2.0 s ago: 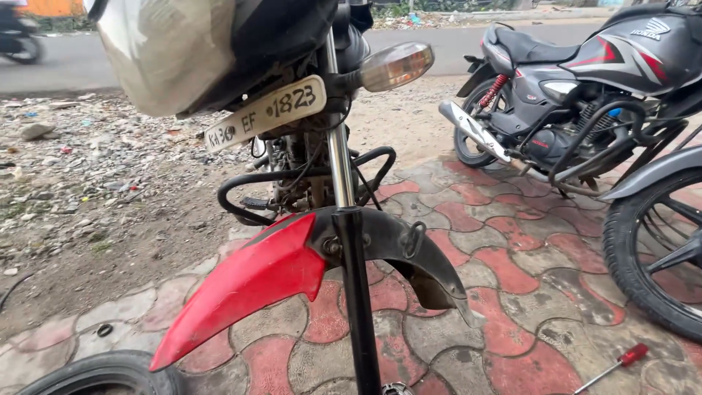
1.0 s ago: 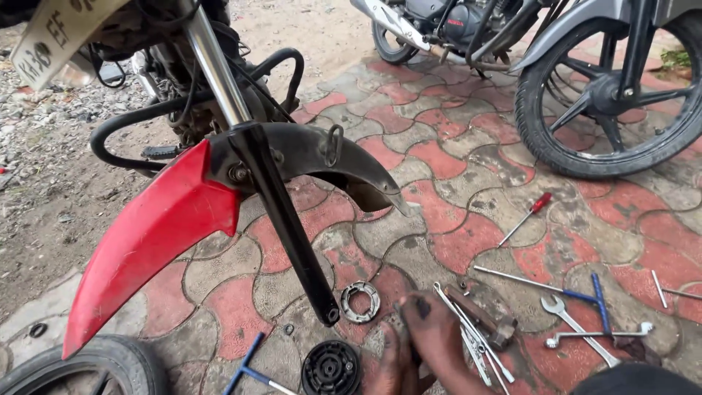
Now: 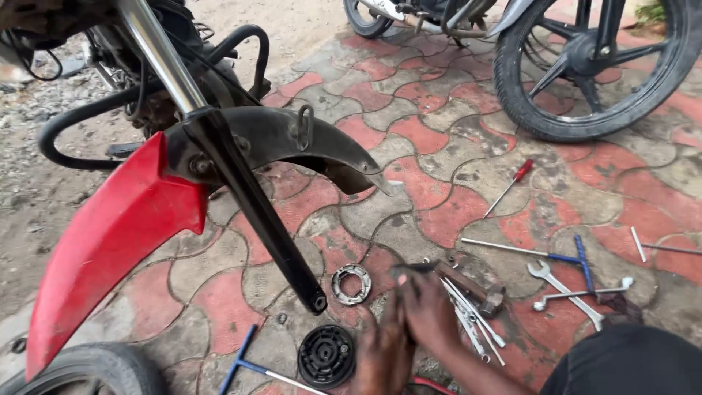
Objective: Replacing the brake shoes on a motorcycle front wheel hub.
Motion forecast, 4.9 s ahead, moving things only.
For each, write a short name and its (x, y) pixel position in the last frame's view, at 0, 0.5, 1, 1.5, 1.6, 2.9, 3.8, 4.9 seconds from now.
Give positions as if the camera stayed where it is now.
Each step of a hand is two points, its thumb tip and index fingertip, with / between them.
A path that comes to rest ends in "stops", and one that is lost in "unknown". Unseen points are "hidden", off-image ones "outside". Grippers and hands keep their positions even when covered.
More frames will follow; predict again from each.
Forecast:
dark grey rag: (408, 276) (398, 293) (432, 326) (419, 311) (437, 287) (420, 318) (438, 316) hidden
left hand: (361, 308)/(407, 288) (363, 309)/(397, 290) (374, 310)/(407, 293) (361, 302)/(381, 279) (357, 305)/(383, 281) (452, 350)/(408, 282) (423, 313)/(456, 324) unknown
right hand: (404, 290)/(409, 281) (399, 304)/(399, 289) (419, 291)/(424, 283) (412, 302)/(415, 294) (425, 280)/(429, 283) (419, 286)/(415, 290) (438, 288)/(441, 298) unknown

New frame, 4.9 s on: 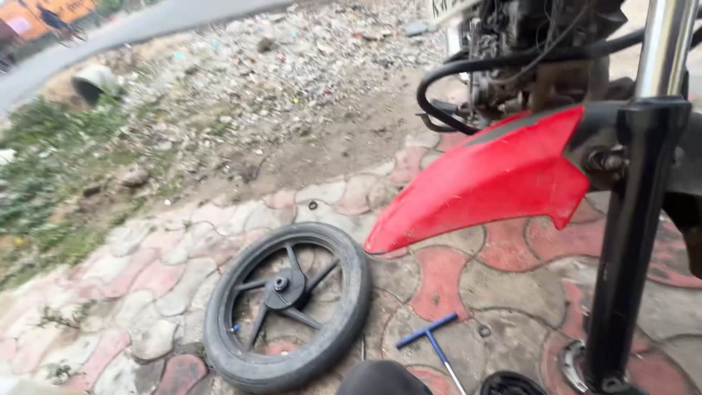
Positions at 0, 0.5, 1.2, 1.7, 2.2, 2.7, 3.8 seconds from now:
round black brake backing plate: (511, 385) (511, 385) (511, 385) (511, 385) (511, 385) outside outside

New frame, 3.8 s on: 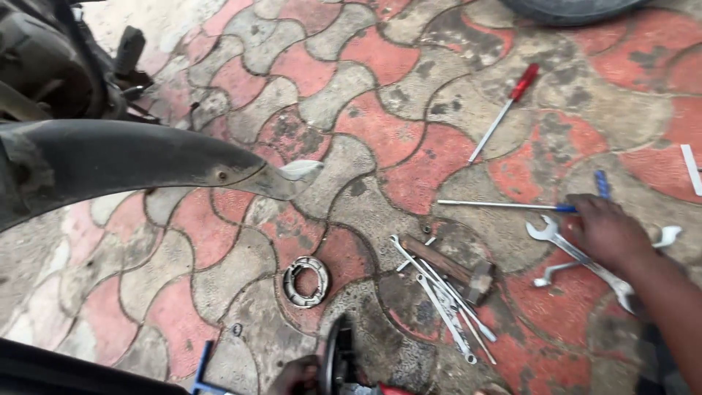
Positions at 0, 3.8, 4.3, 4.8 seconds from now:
round black brake backing plate: (339, 357) (326, 339) (336, 325) (337, 322)
blue T-handle socket wrench: (217, 388) hidden hidden (464, 350)
blue T-handle socket wrench: (524, 206) (546, 245) stops
left hand: (305, 382)/(310, 379) outside/(403, 389) (328, 316)/(307, 292) (341, 339)/(315, 299)

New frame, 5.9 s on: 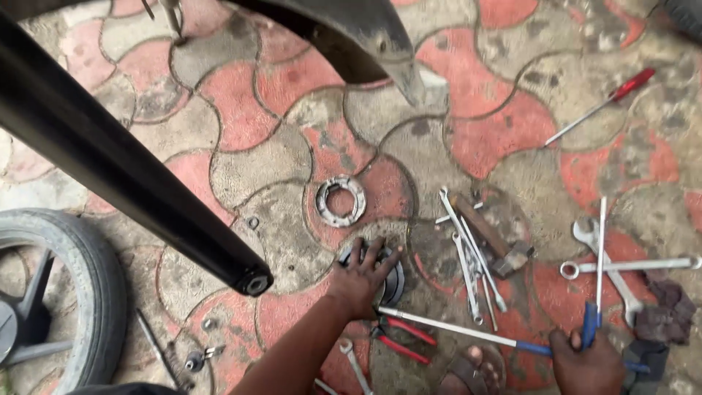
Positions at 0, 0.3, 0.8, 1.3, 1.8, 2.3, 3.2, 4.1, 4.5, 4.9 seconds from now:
round black brake backing plate: (378, 273) (378, 275) (379, 270) (383, 284) stops
blue T-handle socket wrench: (477, 334) (480, 336) (479, 317) (498, 310) (494, 324) (496, 321) (494, 316) (494, 315) stops
left hand: (376, 326)/(399, 250) (377, 324)/(399, 248) (377, 320)/(397, 247) (398, 337)/(392, 252) (394, 332)/(388, 249) (372, 328)/(391, 261) (373, 330)/(386, 259) stops
right hand: (556, 330)/(575, 352) (562, 332)/(571, 348) (559, 319)/(565, 336) (619, 316)/(602, 288) (632, 314)/(602, 330) (576, 285)/(558, 293) (569, 310)/(561, 310) (576, 317)/(559, 310) (558, 308)/(556, 308) (560, 314)/(551, 296)

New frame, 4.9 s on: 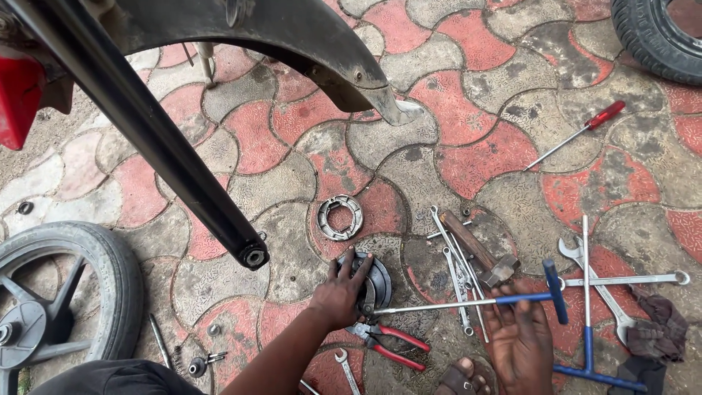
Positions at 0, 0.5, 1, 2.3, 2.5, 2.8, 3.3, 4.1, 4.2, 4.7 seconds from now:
round black brake backing plate: (366, 282) (367, 281) (366, 281) (366, 281) (365, 280) (365, 280) (362, 283) (362, 284) (360, 286) (354, 292)
blue T-handle socket wrench: (469, 304) (469, 306) (469, 310) (470, 314) (468, 310) (469, 309) (470, 315) (504, 333) (506, 340) (512, 351)
left hand: (359, 320)/(370, 256) (359, 317)/(370, 253) (359, 319)/(370, 253) (359, 320)/(369, 254) (358, 321)/(369, 253) (355, 314)/(369, 254) (355, 313)/(351, 269) (361, 314)/(364, 304) (359, 315)/(360, 305) (413, 301)/(420, 282)
right hand: (526, 305)/(518, 290) (526, 311)/(522, 295) (532, 312)/(523, 299) (539, 314)/(521, 306) (544, 314)/(520, 313) (538, 311)/(520, 299) (538, 317)/(520, 311) (579, 347)/(562, 339) (585, 358)/(570, 349) (580, 385)/(560, 377)

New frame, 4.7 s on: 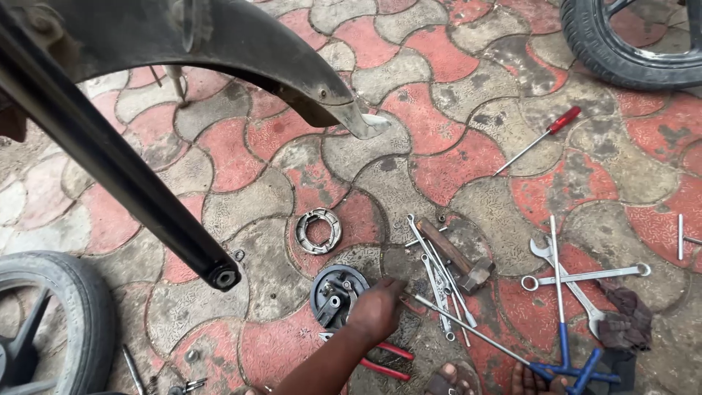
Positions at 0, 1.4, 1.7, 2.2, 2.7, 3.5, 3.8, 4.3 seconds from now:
round black brake backing plate: (340, 295) (340, 295) (315, 291) (336, 307) (319, 281) (335, 274) (348, 249) (371, 266)
left hand: (398, 301)/(403, 283) (294, 314)/(312, 267) (266, 265)/(275, 239) (284, 293)/(299, 265) (278, 267)/(272, 228) (321, 270)/(342, 261) (327, 269)/(330, 221) (343, 271)/(339, 239)

